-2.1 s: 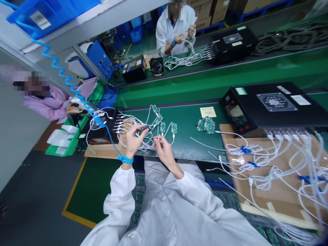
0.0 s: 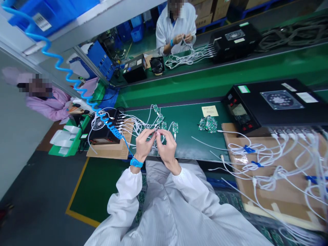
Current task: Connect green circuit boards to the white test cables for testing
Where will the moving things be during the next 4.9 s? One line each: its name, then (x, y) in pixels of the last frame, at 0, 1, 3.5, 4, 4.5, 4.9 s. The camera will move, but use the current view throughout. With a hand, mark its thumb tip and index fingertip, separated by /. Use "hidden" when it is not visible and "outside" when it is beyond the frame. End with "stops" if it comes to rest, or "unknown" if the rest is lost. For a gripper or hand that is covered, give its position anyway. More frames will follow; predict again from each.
small green circuit board: (154, 131) (156, 132) (174, 134) stops
white test cable: (154, 145) (155, 146) (161, 150) stops
left hand: (156, 133)/(157, 131) (158, 133)/(158, 130) (123, 136)/(113, 136) (121, 135)/(118, 134) (203, 129)/(197, 125) (220, 124)/(206, 119)

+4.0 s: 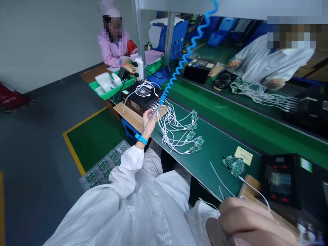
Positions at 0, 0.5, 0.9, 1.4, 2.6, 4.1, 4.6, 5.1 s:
stack of green circuit boards: (233, 165) (233, 165) (241, 164) (234, 164) (237, 177) (221, 167) (220, 171) (215, 166)
white test cable: (258, 193) (258, 193) (258, 193) (258, 193) (264, 197) (273, 203) (271, 198) (261, 193)
left hand: (156, 113)/(154, 110) (230, 164)/(225, 156) (248, 173)/(236, 158) (239, 173)/(230, 154) (248, 170)/(240, 172) (231, 161)/(224, 160) (226, 158)/(224, 159) (219, 154)/(216, 157)

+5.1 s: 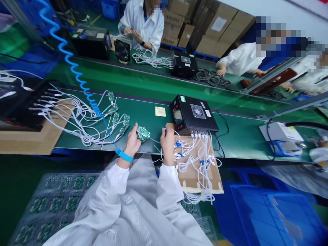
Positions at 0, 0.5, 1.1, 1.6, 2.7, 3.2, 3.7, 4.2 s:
white test cable: (173, 132) (172, 132) (169, 137) (171, 137) (171, 137) (171, 136) stops
left hand: (139, 123)/(140, 127) (143, 126)/(139, 124) (147, 126)/(142, 125) (151, 127)/(143, 126) (154, 129)/(145, 127) (154, 128)/(145, 126) (153, 130)/(147, 126) (154, 131)/(149, 126)
right hand: (164, 130)/(163, 126) (171, 132)/(170, 130) (160, 135)/(161, 136) (164, 133)/(165, 137) (165, 133)/(164, 137) (165, 137)/(165, 137) (152, 145)/(152, 146) (161, 138)/(162, 135)

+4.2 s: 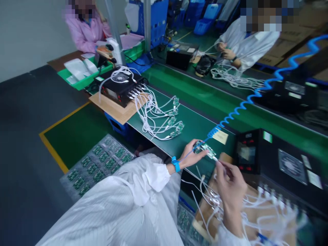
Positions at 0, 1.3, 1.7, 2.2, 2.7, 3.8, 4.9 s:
stack of green circuit boards: (200, 147) (206, 159) (206, 159) (206, 159) (205, 159) (192, 148) (197, 156)
small green circuit board: (209, 151) (213, 155) (213, 155) (212, 155) (212, 154) (202, 146) (206, 148)
left hand: (209, 151)/(203, 143) (215, 157)/(214, 151) (214, 157)/(214, 151) (216, 159)/(214, 152) (216, 158)/(214, 152) (199, 142)/(195, 140) (205, 168)/(202, 160)
right hand: (216, 163)/(216, 161) (223, 164)/(217, 161) (223, 164)/(218, 161) (223, 163)/(218, 161) (221, 163)/(216, 161) (201, 147)/(202, 141) (200, 180)/(199, 178)

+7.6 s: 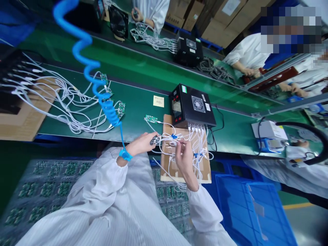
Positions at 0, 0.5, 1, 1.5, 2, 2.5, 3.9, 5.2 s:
stack of green circuit boards: (154, 140) (153, 131) (138, 121) (140, 122) (138, 121) (137, 121) (140, 121) (150, 129)
white test cable: (172, 141) (163, 138) (159, 136) (158, 136) (157, 136) (157, 137) (156, 136) (156, 140)
left hand: (155, 144)/(160, 139) (156, 135)/(159, 129) (142, 116)/(140, 111) (145, 115)/(139, 112) (144, 114)/(138, 113) (146, 115)/(137, 113) (149, 118)/(144, 115) (158, 127)/(158, 123)
right hand: (177, 144)/(177, 142) (157, 136)/(155, 130) (155, 134)/(157, 135) (154, 134)/(156, 137) (153, 134)/(156, 138) (152, 135)/(154, 137) (172, 122)/(163, 123) (161, 126)/(159, 124)

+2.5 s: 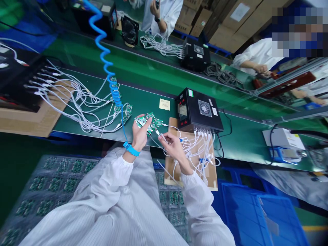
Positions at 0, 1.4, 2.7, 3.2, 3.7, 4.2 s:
stack of green circuit boards: (143, 123) (146, 122) (156, 131) (158, 131) (157, 132) (152, 128)
white test cable: (162, 139) (161, 138) (161, 142) (162, 142) (162, 150) (158, 142)
left hand: (152, 117)/(144, 115) (155, 121)/(150, 117) (164, 129)/(164, 125) (163, 130)/(165, 126) (164, 131)/(163, 127) (159, 128)/(159, 123)
right hand: (158, 137)/(160, 140) (178, 125)/(168, 125) (167, 128)/(165, 127) (167, 127)/(165, 127) (161, 128)/(161, 127) (162, 151)/(164, 151)

